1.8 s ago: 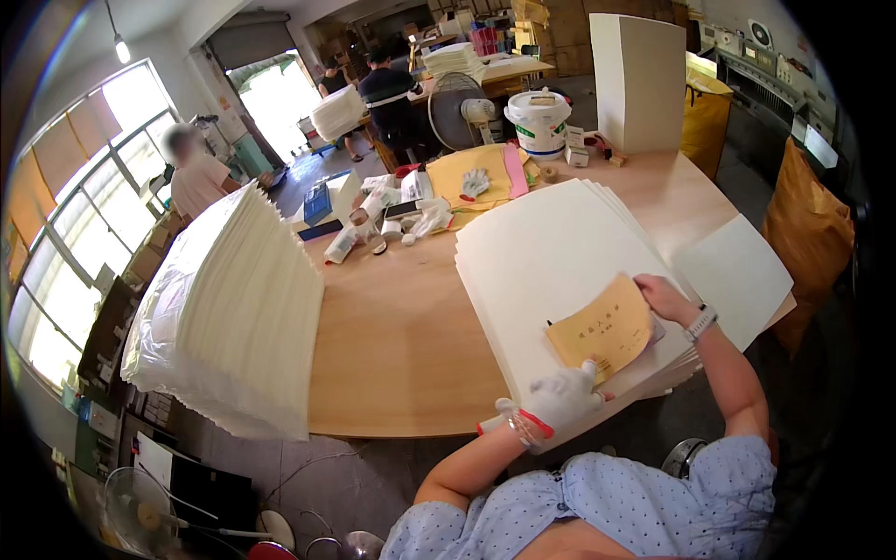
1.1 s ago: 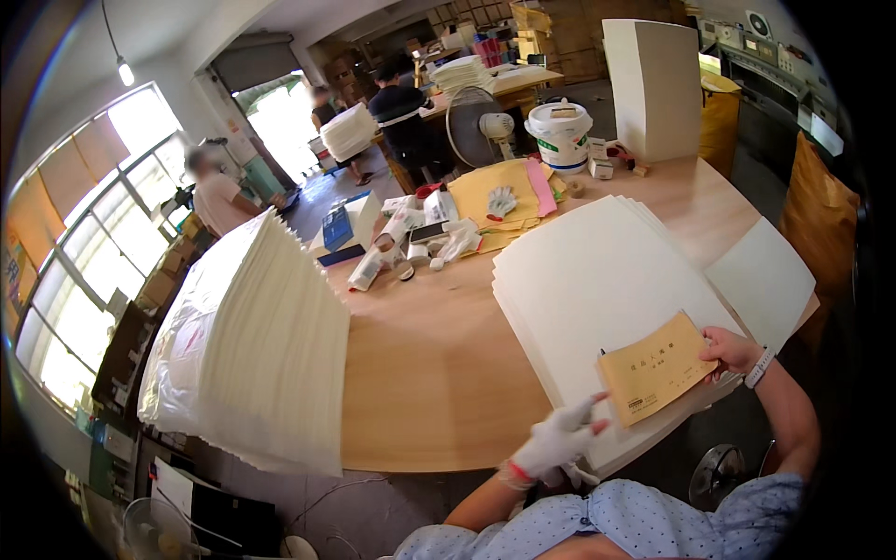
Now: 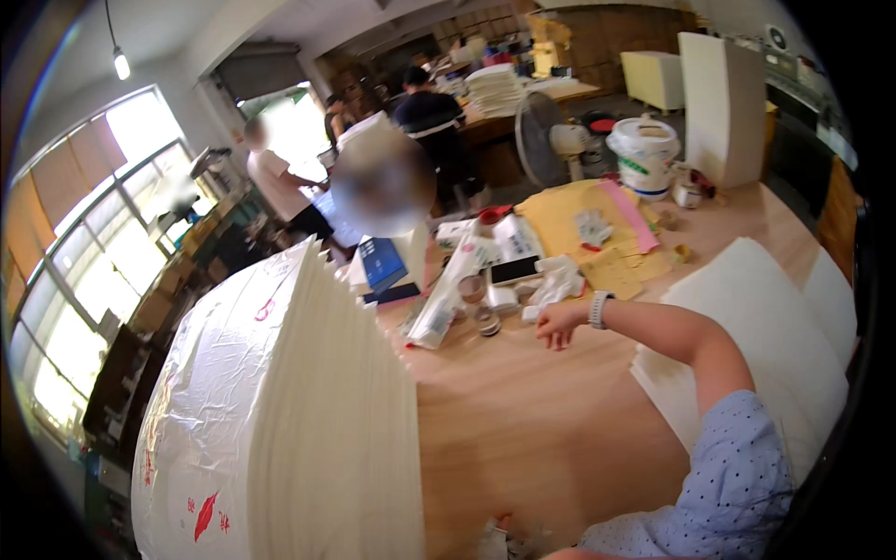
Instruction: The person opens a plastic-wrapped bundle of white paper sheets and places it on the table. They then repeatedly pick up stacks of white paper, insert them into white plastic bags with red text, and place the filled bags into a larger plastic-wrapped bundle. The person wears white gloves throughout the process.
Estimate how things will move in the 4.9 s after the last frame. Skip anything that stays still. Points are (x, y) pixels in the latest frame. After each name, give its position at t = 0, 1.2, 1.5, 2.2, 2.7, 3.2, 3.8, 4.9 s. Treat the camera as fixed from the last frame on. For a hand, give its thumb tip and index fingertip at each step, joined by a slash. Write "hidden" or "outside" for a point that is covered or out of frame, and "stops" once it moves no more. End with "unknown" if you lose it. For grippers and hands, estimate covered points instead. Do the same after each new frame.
bundle of white plastic bags with red text: (448, 291) (431, 241) (501, 298) (578, 511) (581, 510) (582, 510) (584, 509) (594, 512)
left hand: (512, 509)/(516, 503) (499, 523)/(502, 515) (505, 550)/(503, 540) (572, 498)/(565, 494) (567, 493)/(561, 492) (563, 494)/(559, 496) (573, 513)/(567, 510) (601, 555)/(595, 555)
right hand: (533, 336)/(537, 341) (429, 278)/(445, 261) (547, 381)/(548, 346) (613, 552)/(619, 520) (611, 553)/(615, 523) (626, 521)/(630, 503) (587, 504)/(588, 502) (619, 550)/(619, 546)

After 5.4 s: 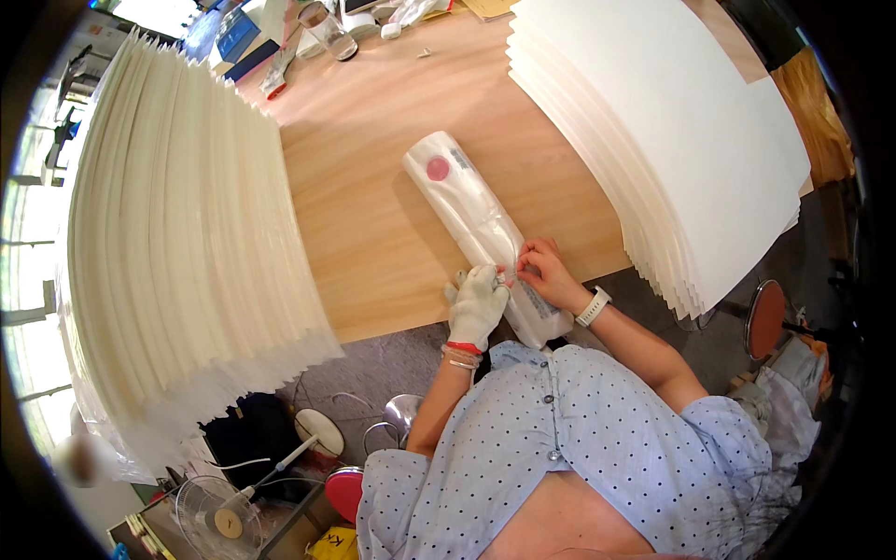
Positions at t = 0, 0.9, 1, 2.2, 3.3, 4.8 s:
bundle of white plastic bags with red text: (489, 238) (486, 235) (486, 235) (487, 231) (486, 232) (467, 241)
left hand: (506, 280)/(498, 279) (497, 273)/(497, 276) (497, 273)/(497, 275) (506, 264)/(502, 264) (499, 244)/(492, 247) (372, 321)/(376, 319)
right hand: (520, 277)/(523, 272) (509, 267)/(510, 263) (508, 265)/(510, 262) (516, 244)/(515, 239) (512, 263)/(513, 246) (487, 307)/(503, 252)

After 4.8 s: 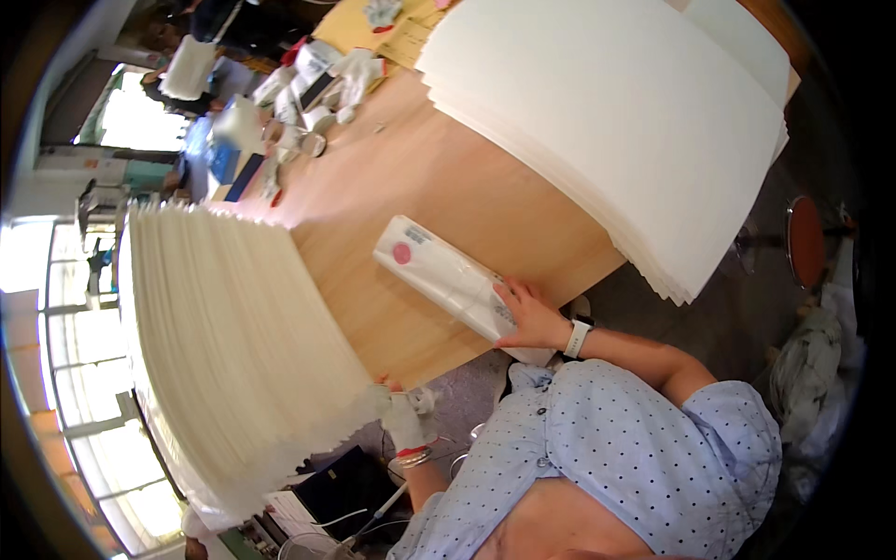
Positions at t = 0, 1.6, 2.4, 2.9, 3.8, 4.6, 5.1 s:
bundle of white plastic bags with red text: (462, 287) (492, 282) stops
left hand: (399, 378)/(402, 375) (432, 366)/(434, 373) (408, 426)/(404, 421) (530, 442)/(522, 430) (546, 457)/(537, 458) (505, 441)/(495, 432) (506, 405)/(504, 391)
right hand: (499, 339)/(498, 286) (774, 266)/(774, 246) (505, 424)/(499, 421) (544, 466)/(541, 458) (493, 455)/(466, 456) (458, 406)/(453, 389) (487, 382)/(482, 369)

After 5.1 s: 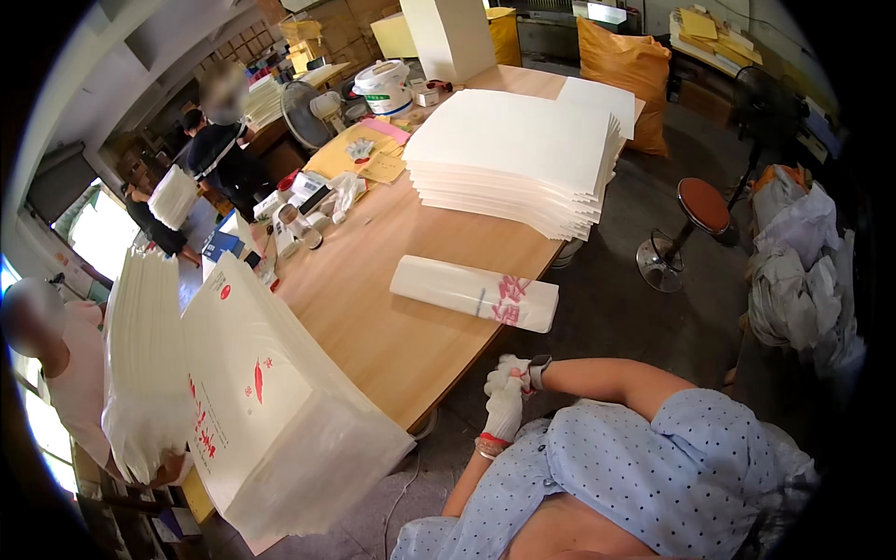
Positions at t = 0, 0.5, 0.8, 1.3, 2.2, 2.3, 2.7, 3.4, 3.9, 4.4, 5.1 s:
bundle of white plastic bags with red text: (473, 293) (468, 295) (458, 304) (464, 294) (471, 299) (471, 291) (469, 299) stops
left hand: (520, 372)/(514, 375) (516, 347)/(513, 341) (481, 334)/(493, 326) (501, 281)/(499, 279) (486, 330)/(482, 332) (499, 315)/(500, 319) (502, 330)/(495, 329) (488, 332)/(464, 336) (481, 334)/(459, 334) (488, 317)/(463, 310) (497, 369)/(487, 380)
right hand: (495, 394)/(486, 385) (515, 316)/(515, 304) (511, 322)/(517, 306) (530, 275)/(525, 259) (508, 235)/(480, 249) (497, 235)/(471, 248) (489, 275)/(493, 279) (465, 305)/(473, 292) (487, 309)/(494, 294) (487, 304)/(483, 285) (500, 342)/(488, 325)

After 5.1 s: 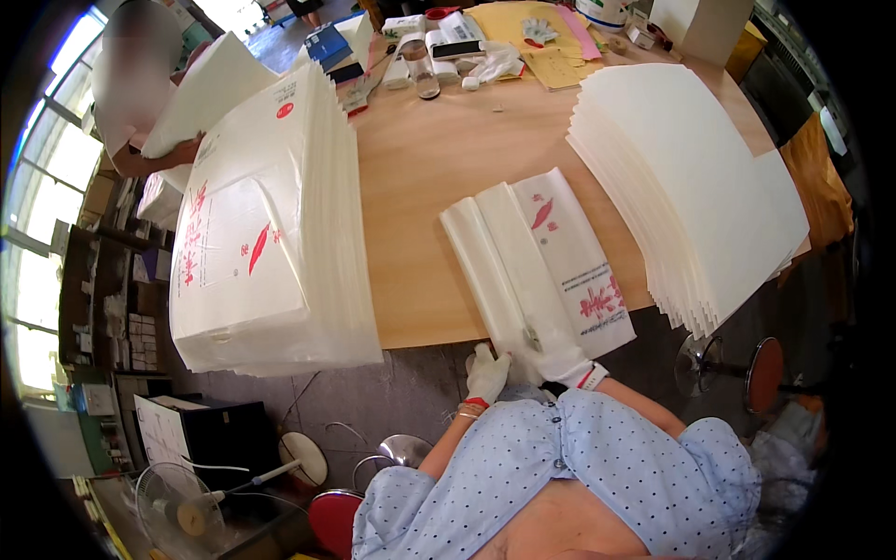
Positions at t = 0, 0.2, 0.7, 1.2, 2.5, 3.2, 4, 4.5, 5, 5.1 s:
bundle of white plastic bags with red text: (538, 273) (536, 275) (541, 272) (534, 280) (533, 267) (514, 139) (485, 160) (482, 207) (483, 201) (478, 196)
left hand: (505, 355)/(489, 352) (512, 355)/(513, 348) (528, 336)/(535, 329) (500, 344)/(503, 339) (505, 257)/(509, 253) outside (440, 223)/(447, 210) (479, 311)/(485, 297) (477, 151)/(474, 144) (473, 126)/(468, 119)
right hand: (526, 348)/(531, 321) (522, 355)/(529, 326) (538, 338)/(538, 326) (563, 323)/(559, 323) (571, 295)/(567, 292) (584, 301)/(578, 297) (593, 295)/(589, 292) (575, 228)/(584, 220) (545, 146)/(559, 142) (535, 136)/(549, 133)

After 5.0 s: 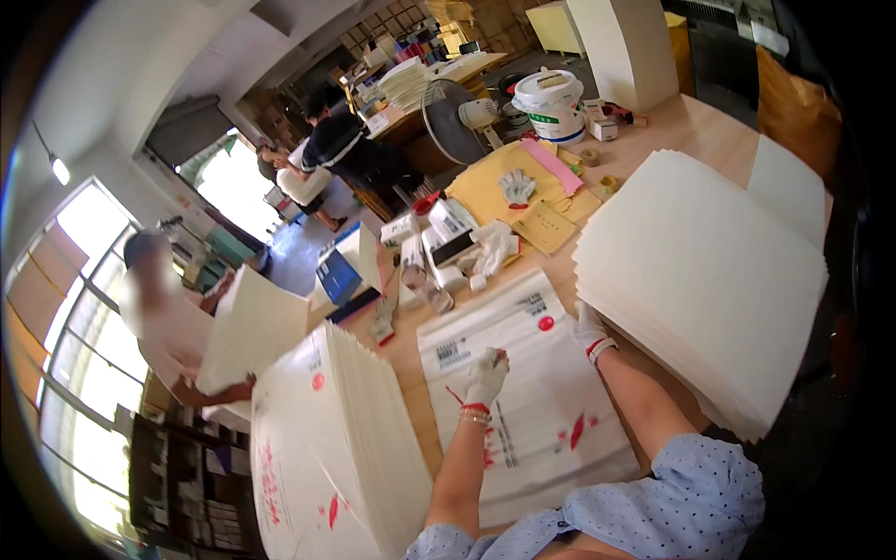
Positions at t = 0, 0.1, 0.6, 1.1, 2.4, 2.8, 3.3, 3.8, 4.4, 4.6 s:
bundle of white plastic bags with red text: (525, 399) (520, 394) (513, 385) (525, 385) (522, 406) (517, 417) (526, 414) (515, 420) (515, 405) (507, 402)
left hand: (504, 362)/(499, 355) (493, 335)/(487, 327) (502, 314)/(492, 306) (506, 312)/(500, 311) (522, 481)/(520, 441) outside (486, 538)/(466, 517) (530, 498)/(513, 483) (556, 500)/(553, 484) (553, 510)/(552, 493)
right hand: (566, 316)/(578, 303) (554, 311)/(566, 298) (540, 307)/(558, 282) (558, 326)/(548, 322) (562, 364)/(571, 335) (582, 410)/(583, 385) (621, 427)/(633, 400) (596, 443)/(600, 419) (488, 369)/(482, 352) (473, 344)/(468, 328)

